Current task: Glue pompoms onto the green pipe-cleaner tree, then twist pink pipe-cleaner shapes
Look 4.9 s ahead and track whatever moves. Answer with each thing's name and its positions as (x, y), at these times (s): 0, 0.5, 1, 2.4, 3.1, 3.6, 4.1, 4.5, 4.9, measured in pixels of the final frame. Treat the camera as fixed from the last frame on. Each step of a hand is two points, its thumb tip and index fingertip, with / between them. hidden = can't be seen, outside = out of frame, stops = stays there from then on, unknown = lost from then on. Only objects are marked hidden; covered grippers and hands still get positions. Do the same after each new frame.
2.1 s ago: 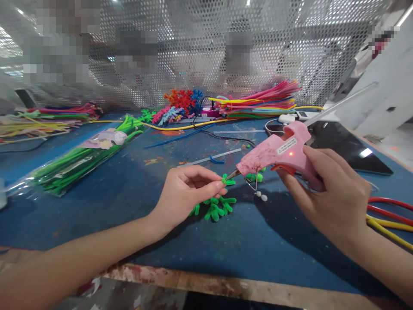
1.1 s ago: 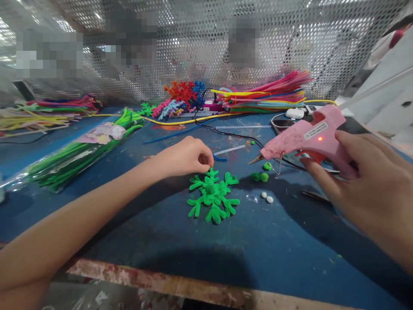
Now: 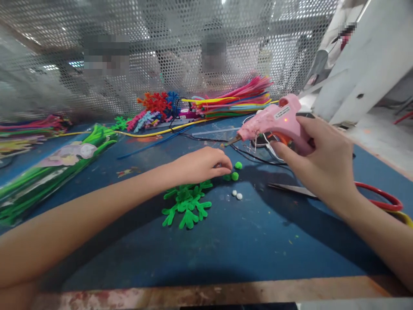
pink hot glue gun: (276, 121) (284, 112) (286, 112) (249, 150) (248, 151) (248, 152) (265, 137) stops
tiny green pompom: hidden hidden (222, 131) (196, 188) (196, 188) (191, 191) (152, 229) (161, 231) (162, 229)
left hand: (231, 175)/(232, 175) (224, 146)/(225, 143) (221, 135)/(222, 136) (198, 194)/(186, 189) (196, 193)/(185, 189) (188, 194)/(176, 196) (147, 229)/(145, 231) (155, 230)/(153, 231) (156, 228)/(154, 232)
right hand: (274, 143)/(283, 128) (281, 135)/(291, 125) (282, 136)/(291, 127) (250, 169)/(256, 155) (253, 170)/(256, 152) (253, 170)/(258, 150) (266, 159)/(276, 137) stops

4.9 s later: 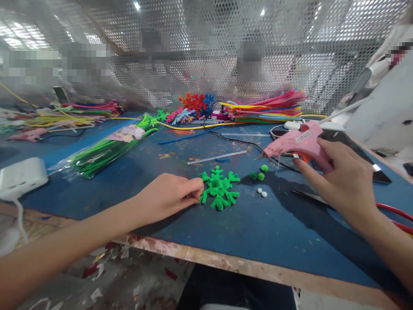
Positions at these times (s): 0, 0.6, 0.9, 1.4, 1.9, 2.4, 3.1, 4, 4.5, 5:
pink hot glue gun: (299, 142) (306, 136) (305, 137) (322, 132) (318, 134) (318, 133) (322, 132) (302, 169) (294, 183) (294, 183)
small white pompom: (259, 190) (259, 190) (259, 190) (259, 190) (259, 190) (259, 190) (240, 157) hidden hidden (191, 136)
left hand: (196, 198)/(194, 200) (218, 177)/(219, 178) (225, 188)/(229, 189) unknown
right hand: (296, 161)/(309, 144) (302, 155)/(312, 142) (302, 157)/(312, 142) (316, 152)/(321, 141) (313, 152)/(319, 142) (311, 151)/(320, 142) (315, 151)/(321, 142) unknown

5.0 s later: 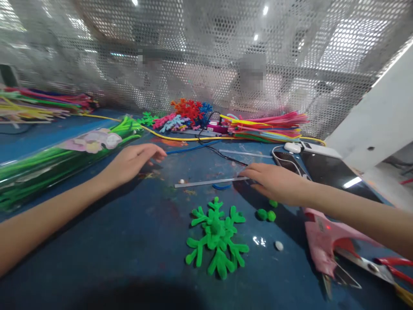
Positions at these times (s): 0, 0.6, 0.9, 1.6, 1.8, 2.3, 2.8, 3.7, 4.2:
bright green pompom: (274, 203) hidden hidden hidden (280, 186) hidden hidden hidden hidden
bright green pompom: (272, 216) (272, 216) (272, 216) (272, 216) (272, 216) (275, 212) (279, 209) hidden hidden
dark green pompom: (261, 214) (261, 214) (265, 211) (273, 200) hidden hidden hidden hidden (262, 176)
clear glue stick: (212, 182) (214, 170) stops
left hand: (160, 151)/(166, 159) (171, 179)/(175, 174) (173, 178)/(176, 172) (175, 177)/(177, 169) (175, 177)/(176, 169) (177, 176)/(176, 169) (176, 176)/(176, 169) stops
right hand: (253, 184)/(240, 177) (245, 200)/(239, 192) (267, 247)/(251, 214) (280, 211)/(269, 211) (288, 193)/(279, 196) (284, 213)/(282, 213) (281, 216)/(285, 210) (299, 245)/(308, 250) (260, 185)/(256, 192)

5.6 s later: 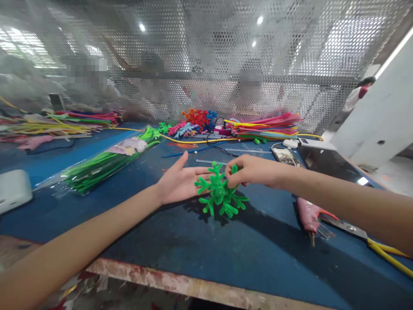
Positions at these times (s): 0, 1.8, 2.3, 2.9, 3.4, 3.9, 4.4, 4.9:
pink hot glue gun: (310, 212) (310, 212) (310, 212) (310, 212) (310, 212) (310, 212) (312, 199) (335, 166)
green pipe-cleaner tree: (220, 191) (175, 125) (182, 125) stops
small white pompom: (197, 150) (197, 150) (197, 150) (197, 150) (197, 150) (197, 150) (198, 149) (214, 158)
left hand: (190, 152)/(216, 173) (178, 109)/(178, 108) (201, 142)/(200, 147) (185, 152)/(184, 145) (173, 130)/(165, 139) (199, 148)/(198, 148) (201, 149)/(197, 152) (215, 163)/(213, 162)
right hand: (229, 187)/(231, 184) (315, 177)/(315, 179) unknown

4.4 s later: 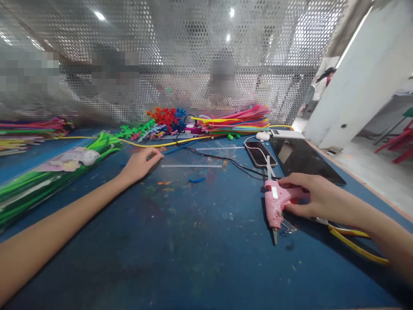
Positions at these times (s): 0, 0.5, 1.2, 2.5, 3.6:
pink hot glue gun: (279, 197) (297, 160) (234, 144) (203, 148) (203, 148)
small white pompom: (163, 156) (181, 165) hidden (203, 198) hidden
short blue pipe-cleaner scrap: (197, 180) (197, 180) hidden (204, 201) hidden
left hand: (164, 156)/(162, 159) (179, 170)/(179, 170) (199, 204)/(206, 208) (199, 197)/(198, 200) (210, 219)/(219, 188)
right hand: (287, 201)/(277, 186) (287, 174)/(311, 178) (227, 159)/(233, 160) (217, 182)/(218, 180) (320, 231)/(310, 211)

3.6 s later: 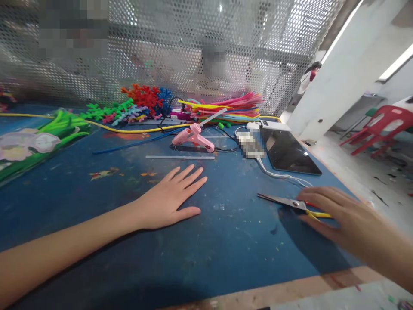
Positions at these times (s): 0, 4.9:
red and yellow scissors: (301, 206) (265, 184)
bunch of multicolored pipe cleaners: (226, 102) (236, 40)
right hand: (301, 217)/(293, 199) (235, 56)/(237, 58)

